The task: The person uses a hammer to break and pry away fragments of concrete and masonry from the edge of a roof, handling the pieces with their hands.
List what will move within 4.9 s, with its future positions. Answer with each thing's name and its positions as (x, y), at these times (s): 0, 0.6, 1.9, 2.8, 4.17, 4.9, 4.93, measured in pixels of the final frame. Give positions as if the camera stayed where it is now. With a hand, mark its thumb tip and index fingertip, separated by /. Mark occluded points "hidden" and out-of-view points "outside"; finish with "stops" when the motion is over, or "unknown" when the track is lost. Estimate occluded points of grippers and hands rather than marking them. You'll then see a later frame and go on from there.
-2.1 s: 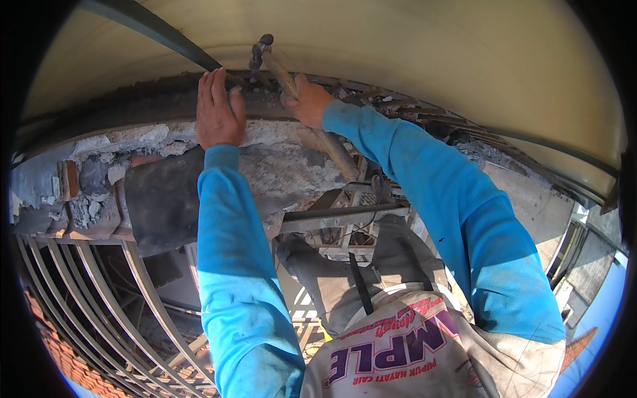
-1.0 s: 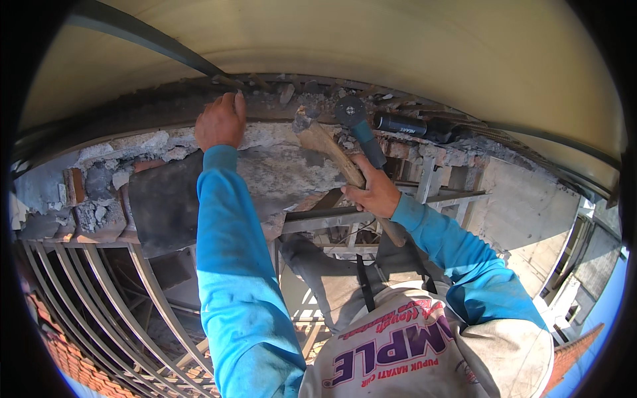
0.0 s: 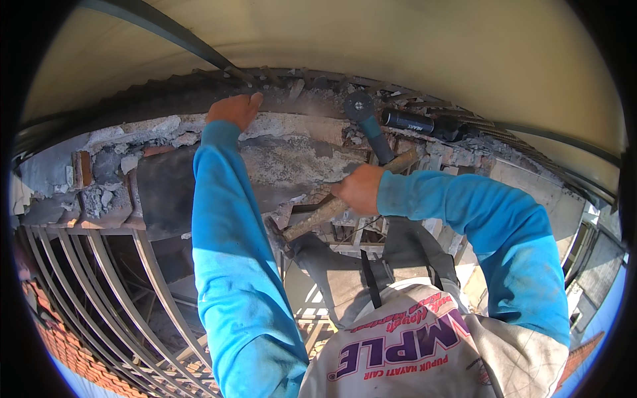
wooden-handled hammer: (326, 212) (331, 236) (336, 270) (321, 136) (321, 232) (335, 272) (336, 257)
right hand: (354, 200)/(346, 192) (353, 223)/(353, 214) (344, 259)/(342, 254) (353, 163)/(351, 156) (349, 227)/(342, 220) (341, 239)/(336, 233) (344, 223)/(338, 218)

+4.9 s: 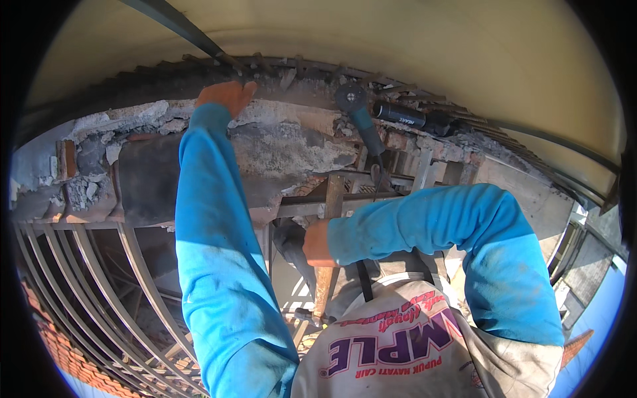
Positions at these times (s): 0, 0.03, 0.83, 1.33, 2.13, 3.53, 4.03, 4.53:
wooden-handled hammer: (324, 267) (325, 251) (301, 159) (307, 130) (320, 240) (332, 205) (341, 196) (365, 205)
left hand: (248, 86)/(230, 103) (246, 87)/(228, 105) (245, 87)/(229, 105) (244, 89)/(231, 104) (246, 86)/(231, 103) (266, 90)/(253, 100) (264, 104)/(258, 98) (237, 98)/(228, 100)
right hand: (330, 233)/(325, 227) (332, 217)/(326, 211) (341, 163)/(337, 157) (342, 139)/(334, 131) (338, 228)/(330, 224) (347, 183)/(339, 177) (369, 189)/(359, 182) (392, 213)/(388, 202)

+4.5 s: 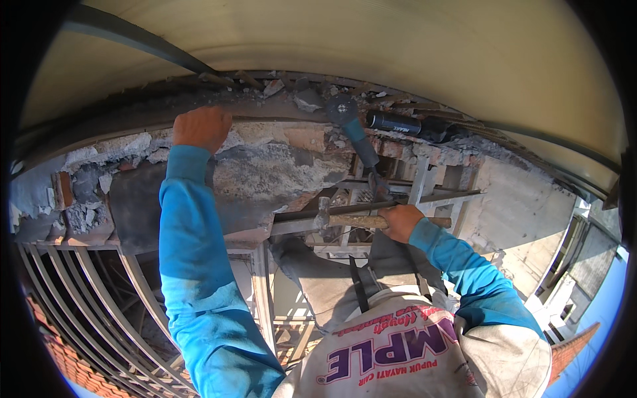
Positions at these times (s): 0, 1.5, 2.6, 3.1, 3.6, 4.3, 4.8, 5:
wooden-handled hammer: (360, 221) (319, 265) (332, 265) (325, 262) (321, 264) (309, 214) (322, 257) (292, 146)
left hand: (225, 116)/(216, 118) (212, 109)/(212, 107) (207, 111)/(212, 105) (203, 115)/(219, 105) (203, 117)/(217, 107) (202, 117)/(216, 109) (198, 120)/(212, 109) (201, 117)/(217, 107)
right hand: (389, 229)/(384, 217) (321, 231)/(313, 229) (326, 234)/(323, 231) (329, 237)/(325, 236) (328, 243)/(324, 242) (322, 193)/(312, 186) (322, 226)/(313, 223) (323, 147)/(316, 139)

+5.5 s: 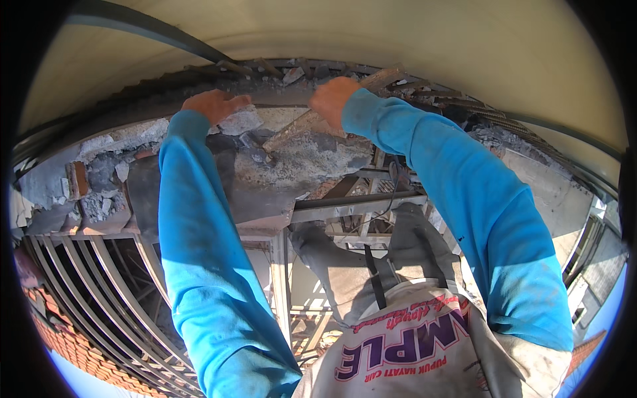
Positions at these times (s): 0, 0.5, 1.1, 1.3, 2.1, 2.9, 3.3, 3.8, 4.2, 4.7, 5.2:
wooden-handled hammer: (302, 123) (346, 197) (303, 130) (318, 168) (386, 204) (432, 200) (421, 209) (415, 204) (409, 205) (401, 205) (394, 208)
dark flashing sheet with mortar: (147, 194) (147, 194) (147, 194) (147, 194) (147, 194) (147, 194) (147, 194) (147, 194) (147, 194) (213, 184) (208, 114)
pale concrete chunk: (240, 120) (244, 117) (239, 119) (238, 121) (243, 109) (351, 218) hidden hidden hidden hidden hidden
left hand: (248, 103)/(229, 106) (243, 129)/(233, 105) (252, 110)/(234, 101) (251, 111)/(231, 103) (242, 120)/(227, 92) (337, 235)/(342, 194) (370, 209)/(371, 182) (303, 178)/(300, 169) (295, 174)/(290, 166) (168, 214)/(165, 227) (209, 89)/(195, 76)
right hand: (331, 123)/(326, 121) (377, 192)/(368, 184) (341, 134)/(333, 130) (349, 156)/(342, 153) (414, 209)/(408, 196) (436, 225)/(442, 216) (429, 232)/(436, 221) (421, 228)/(429, 218) (416, 229)/(424, 219) (410, 229)/(416, 218) (407, 230)/(409, 216)

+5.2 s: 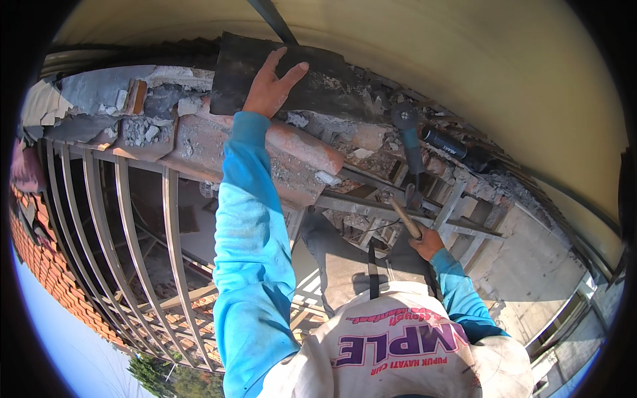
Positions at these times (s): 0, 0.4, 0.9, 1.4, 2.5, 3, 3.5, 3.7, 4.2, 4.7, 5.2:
wooden-handled hammer: (405, 219) (381, 186) (401, 206) (424, 209) (421, 216) (339, 234) (243, 224) (237, 202) (232, 191) (234, 187) (231, 196)
dark flashing sheet with mortar: (294, 85) (302, 86) (308, 77) (313, 168) hidden hidden hidden hidden hidden hidden hidden
terracotta roof tile: (302, 167) (302, 167) (302, 167) (302, 167) (302, 167) (302, 167) (302, 167) (253, 192) (259, 189) (274, 184) (236, 204)
left hand: (299, 65)/(287, 50) (307, 135)/(296, 123) (278, 81)/(263, 84) (225, 205)/(203, 178) (387, 211)/(379, 204) (344, 228)/(350, 227) (236, 213)/(231, 217) (242, 200)/(234, 202) (241, 191)/(228, 196) (240, 187)/(231, 192) (237, 192)/(228, 197)
right hand: (411, 240)/(416, 229) (394, 212)/(399, 196) (409, 230)/(415, 216) (426, 234)/(432, 226) (424, 238)/(428, 233) (361, 251)/(365, 231) (338, 166)/(346, 162) (345, 158)/(352, 156) (336, 155)/(339, 153) (342, 146)/(339, 147) (338, 167)/(332, 160)

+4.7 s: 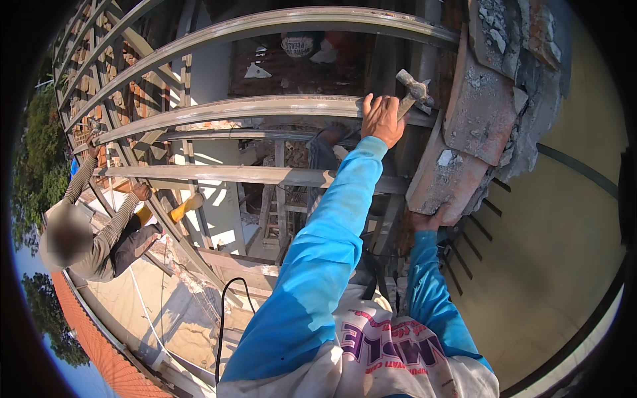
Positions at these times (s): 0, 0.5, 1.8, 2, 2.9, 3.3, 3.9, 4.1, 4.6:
wooden-handled hammer: (403, 107) (384, 100) (383, 104) (386, 103) (376, 100) (382, 101) (382, 101) (377, 103) (381, 97)
terracotta roof tile: (446, 179) (437, 176) (437, 181) (439, 176) (437, 169) (430, 170) (422, 167) (415, 166) (421, 214)
left hand: (405, 116)/(396, 103) (391, 108)/(381, 95) (393, 112)/(382, 101) (393, 110)/(383, 99) (382, 105)/(374, 96) (383, 109)/(377, 93) (385, 111)/(377, 91) (381, 109)/(376, 92) (385, 104)/(378, 94)
right hand: (448, 203)/(435, 192) (433, 206)/(430, 192) (432, 211)/(426, 200) (431, 207)/(426, 197) (450, 182)/(468, 184) (444, 171)/(457, 178) (440, 171)/(444, 174) (436, 171)/(436, 174) (426, 224)/(435, 225)

